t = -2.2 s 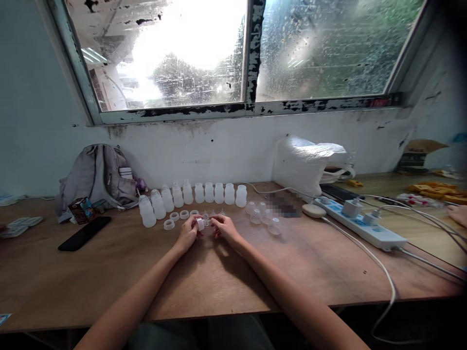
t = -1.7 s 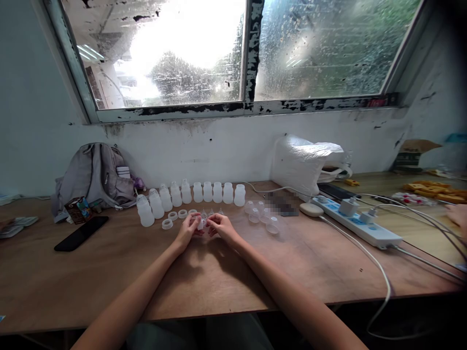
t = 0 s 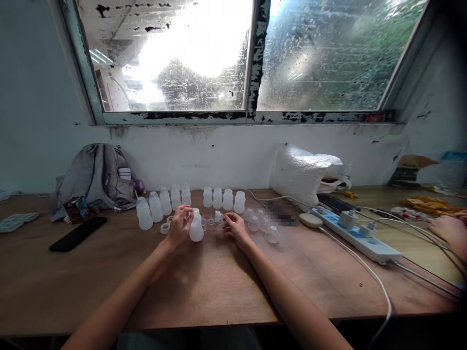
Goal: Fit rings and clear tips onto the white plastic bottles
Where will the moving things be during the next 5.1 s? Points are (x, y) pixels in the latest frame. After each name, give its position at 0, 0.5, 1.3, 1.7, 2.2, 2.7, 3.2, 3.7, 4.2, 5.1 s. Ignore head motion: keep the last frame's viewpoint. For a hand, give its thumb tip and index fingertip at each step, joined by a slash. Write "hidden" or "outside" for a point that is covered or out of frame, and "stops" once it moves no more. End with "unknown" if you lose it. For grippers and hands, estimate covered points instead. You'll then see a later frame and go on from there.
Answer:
white plastic bottle: (196, 227) (198, 231) (198, 228) (198, 229) (198, 230) (198, 229) (200, 231) (203, 236) (201, 228) (199, 231)
white ring with clear tip: (219, 217) (218, 217) (212, 222) (211, 223) (211, 225) (211, 225) (213, 226) (213, 221) (210, 218) (213, 224)
clear bottle cap: hidden hidden hidden hidden hidden hidden hidden hidden (248, 215) (227, 218)
left hand: (192, 214)/(195, 213) (205, 236)/(195, 217) (198, 235)/(198, 221) (198, 234)/(198, 221) (198, 236)/(200, 222) (199, 236)/(200, 222) (201, 239)/(203, 224) (202, 226)/(210, 230) (205, 235)/(203, 222) (202, 238)/(201, 222)
right hand: (224, 216)/(225, 216) (223, 217)/(224, 215) (218, 219)/(218, 217) (217, 219)/(217, 218) (217, 217)/(222, 226) (218, 218)/(221, 226) (217, 217)/(223, 226) (215, 219)/(209, 219) (212, 220)/(208, 215) (235, 219)/(232, 211)

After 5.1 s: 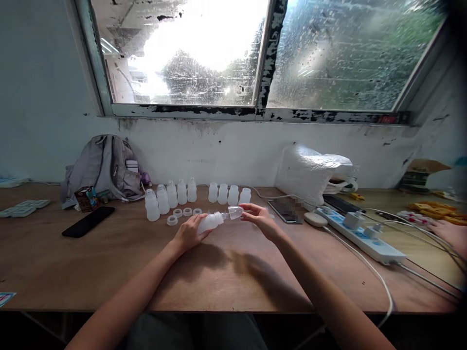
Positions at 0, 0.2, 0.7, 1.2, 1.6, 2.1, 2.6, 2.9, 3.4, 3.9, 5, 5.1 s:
white plastic bottle: (208, 224) (208, 225) (212, 228) (212, 229) (211, 232) (211, 223) (206, 196) (200, 192) stops
white ring with clear tip: (220, 218) (221, 220) (226, 225) (226, 226) (225, 229) (222, 220) (211, 185) (201, 183) stops
clear bottle cap: (235, 213) (231, 218) (231, 224) (230, 225) (229, 229) (226, 219) (213, 183) (202, 179) stops
white screw ring: (172, 221) (172, 221) (172, 221) (172, 221) (172, 221) (172, 221) hidden hidden hidden hidden (199, 221) (199, 214)
left hand: (209, 230)/(209, 216) (211, 232)/(210, 217) (214, 237)/(214, 221) (213, 237)/(215, 221) (212, 240)/(214, 224) (211, 230)/(211, 217) (190, 216)/(190, 207) (184, 215)/(185, 208) (180, 215)/(181, 212) (189, 220)/(192, 221) (201, 229)/(202, 226) (198, 221)/(200, 219)
right hand: (243, 213)/(240, 206) (238, 221)/(235, 212) (237, 221)/(238, 219) (237, 224)/(232, 218) (236, 231)/(231, 224) (233, 223)/(228, 214) (211, 184)/(210, 178) (202, 181)/(200, 178) (201, 180)/(201, 178) (202, 182)/(202, 177) (209, 221)/(211, 220) (207, 226)/(208, 224)

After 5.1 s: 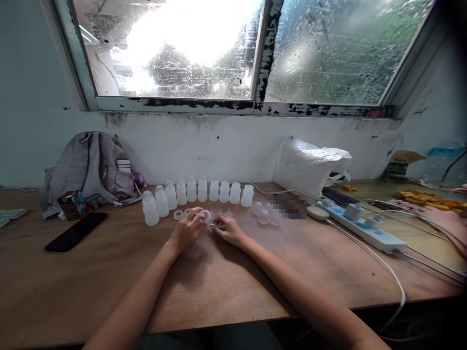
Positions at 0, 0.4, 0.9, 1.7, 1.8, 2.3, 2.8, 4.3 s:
white screw ring: (206, 216) (209, 225) (206, 231) (209, 224) (210, 223) (213, 228) (217, 228) (209, 225)
left hand: (204, 223)/(205, 221) (207, 230)/(209, 228) (210, 240)/(209, 223) (206, 224)/(207, 220) (208, 226)/(209, 221) (209, 237)/(213, 225) (214, 238)/(216, 226) (215, 221)/(212, 224)

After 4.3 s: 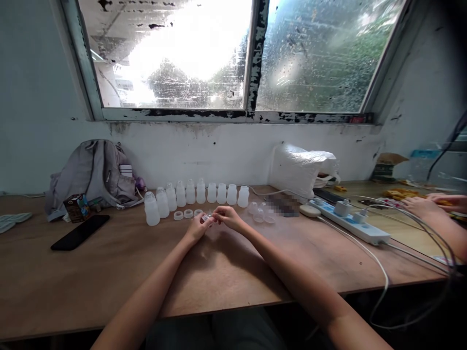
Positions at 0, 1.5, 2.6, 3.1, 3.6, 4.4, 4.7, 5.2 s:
white plastic bottle: (212, 193) (212, 223) (216, 219) (216, 219) (215, 222) (215, 222) (215, 222) (218, 232)
clear nipple tip: (210, 218) hidden (204, 213) (204, 213) (203, 215) (202, 215) (200, 214) (202, 211)
right hand: (212, 216)/(213, 219) (206, 225)/(214, 205) (218, 224)/(214, 211) (218, 226)/(215, 213) (216, 227)/(213, 214) (213, 230)/(215, 216) (212, 228)/(214, 216) (212, 219)/(208, 227)

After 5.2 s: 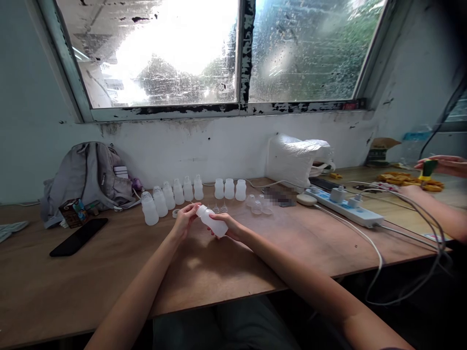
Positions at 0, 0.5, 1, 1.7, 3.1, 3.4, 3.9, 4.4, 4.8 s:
white plastic bottle: (217, 227) (208, 230) (211, 233) (203, 224) (199, 225) (199, 226) (198, 225) (198, 225) (203, 217)
white screw ring: (203, 212) (199, 215) (198, 216) (201, 208) (199, 207) (199, 207) (197, 207) (195, 208) (203, 201)
clear nipple tip: (199, 207) hidden hidden (200, 201) (200, 200) (200, 200) (198, 200) (195, 201) (204, 195)
clear bottle cap: hidden hidden hidden (255, 208) (198, 198) (198, 199) (196, 200) (194, 202) (203, 194)
left hand: (198, 205)/(202, 205) (204, 210)/(201, 211) (205, 212)/(201, 211) (200, 206)/(204, 210) (212, 219)/(207, 212) (212, 219)/(206, 211) (210, 219)/(204, 211) (208, 217)/(202, 210) (206, 210)/(202, 206)
right hand: (210, 215)/(206, 222) (201, 233)/(204, 224) (209, 222)/(202, 231) (211, 208)/(208, 214) (199, 194)/(200, 194) (200, 195)/(201, 196) (198, 198)/(196, 197) (195, 198)/(193, 198) (203, 192)/(204, 191)

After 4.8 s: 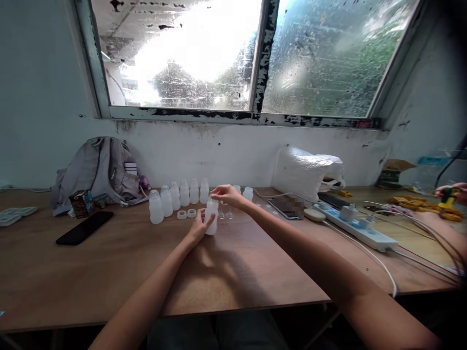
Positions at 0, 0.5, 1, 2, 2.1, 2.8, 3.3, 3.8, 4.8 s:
white plastic bottle: (211, 221) (215, 193) stops
white screw ring: (212, 204) (217, 184) stops
clear nipple tip: (213, 198) hidden hidden hidden hidden (215, 181) stops
clear bottle cap: (213, 197) (217, 179) stops
white screw ring: hidden (202, 213) (202, 213) (202, 213) (202, 213) (202, 213) (207, 217) (210, 218) (215, 221)
clear nipple tip: (230, 215) (230, 215) (230, 215) (230, 215) (230, 215) (230, 212) (217, 218) (214, 217) (216, 221)
left hand: (214, 214)/(208, 210) (194, 220)/(187, 210) (192, 220)/(185, 211) (192, 221)/(187, 215) (192, 221)/(187, 215) (194, 221)/(191, 219) (211, 223)/(209, 210) (210, 224)/(211, 214) (212, 229)/(216, 214)
right hand: (212, 195)/(213, 194) (216, 181)/(217, 177) (214, 182)/(216, 177) (215, 180)/(216, 178) (216, 179)/(216, 177) (229, 213)/(230, 210) (219, 220)/(215, 214) (216, 222)/(211, 213) (215, 219)/(219, 218)

